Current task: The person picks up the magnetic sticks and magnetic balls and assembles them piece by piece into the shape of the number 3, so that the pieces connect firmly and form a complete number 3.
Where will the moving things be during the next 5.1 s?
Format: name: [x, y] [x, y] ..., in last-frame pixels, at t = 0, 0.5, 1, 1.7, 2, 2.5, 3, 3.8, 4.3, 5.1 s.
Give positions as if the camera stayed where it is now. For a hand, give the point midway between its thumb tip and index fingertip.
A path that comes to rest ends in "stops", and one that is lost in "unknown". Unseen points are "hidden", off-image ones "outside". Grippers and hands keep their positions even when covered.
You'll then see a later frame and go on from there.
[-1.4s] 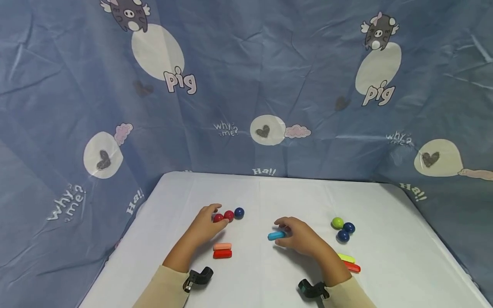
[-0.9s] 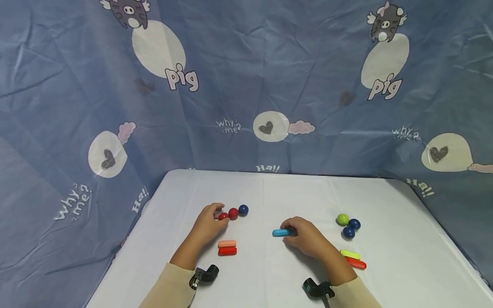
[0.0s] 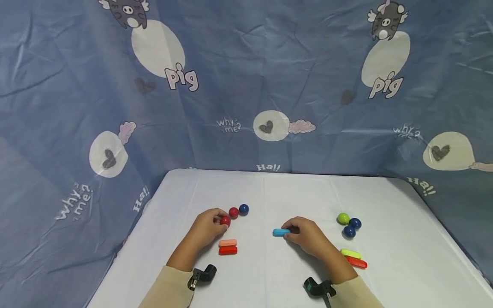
red magnetic ball: [225, 221] [239, 228] [251, 232] [264, 233] stops
left hand: [222, 222] [236, 229] [248, 233] [262, 233] stops
right hand: [278, 233] [279, 233] [277, 233] [278, 233] [278, 233] [278, 233] [282, 228] [325, 219] [344, 223] [349, 232]

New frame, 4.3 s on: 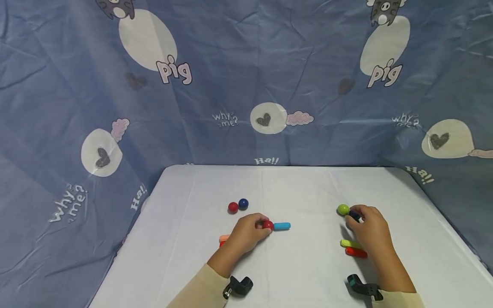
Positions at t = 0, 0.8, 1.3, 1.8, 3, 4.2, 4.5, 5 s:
dark blue magnetic ball: [350, 222] [353, 223] [352, 225] [330, 223] [299, 223] stops
right hand: [343, 215] [348, 224] [346, 225] [325, 224] [294, 223] [296, 225] [306, 227] [323, 229]

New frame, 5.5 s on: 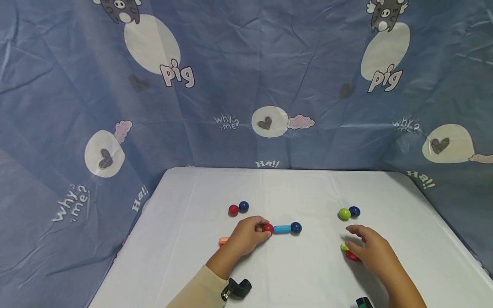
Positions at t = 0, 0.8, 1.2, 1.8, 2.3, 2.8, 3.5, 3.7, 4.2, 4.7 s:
red magnetic stick: [354, 257] [354, 257] [356, 256] [356, 256] [357, 256] [356, 256] [348, 243] [344, 238] [327, 228] [311, 222]
right hand: [340, 237] [351, 245] [349, 253] [351, 253] [352, 258] [352, 258] [344, 246] [339, 241] [324, 229] [308, 222]

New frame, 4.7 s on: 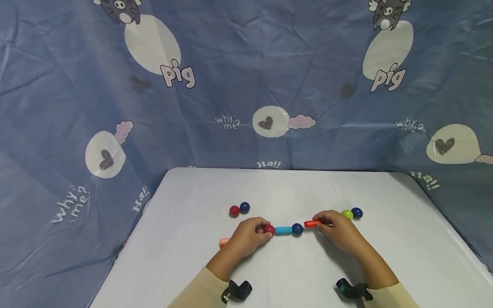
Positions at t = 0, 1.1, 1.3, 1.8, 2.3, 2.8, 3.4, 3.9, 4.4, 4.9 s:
red magnetic stick: [313, 223] [303, 220] [300, 219] stops
left hand: [266, 230] [267, 230] [267, 231] [267, 231] [267, 231] [267, 232] [268, 230] [288, 225] [293, 235] [294, 237]
right hand: [310, 223] [297, 215] [295, 213] [291, 210] [291, 212] [292, 213] [316, 206] [344, 206] [347, 208] [342, 213]

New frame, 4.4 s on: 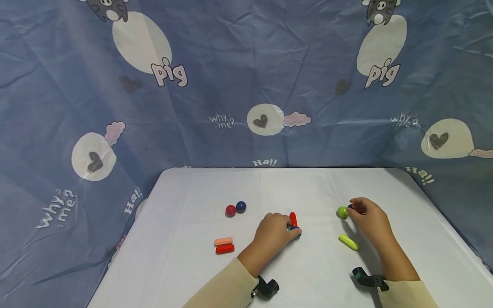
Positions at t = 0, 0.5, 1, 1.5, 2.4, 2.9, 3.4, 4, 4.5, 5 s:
lime green magnetic ball: [342, 212] [343, 212] [342, 214] [335, 214] [306, 206] [296, 204] [294, 207] stops
right hand: [342, 205] [338, 211] [339, 214] [330, 213] [302, 205] [292, 203] [291, 206] [288, 206] [298, 208] [326, 220]

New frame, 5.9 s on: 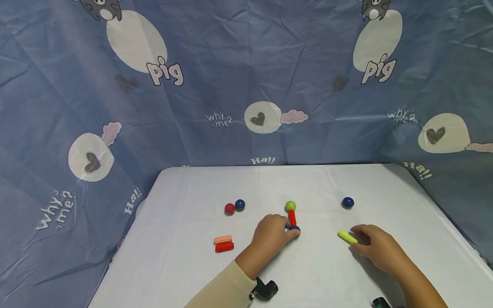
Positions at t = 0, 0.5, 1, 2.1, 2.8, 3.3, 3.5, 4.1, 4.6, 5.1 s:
neon yellow magnetic stick: [347, 237] [348, 238] [348, 238] [318, 206] [305, 197] [302, 200] [301, 199] [293, 195] stops
right hand: [345, 239] [346, 241] [347, 241] [316, 206] [303, 196] [300, 196] [298, 195] [290, 188] [285, 188] [285, 189]

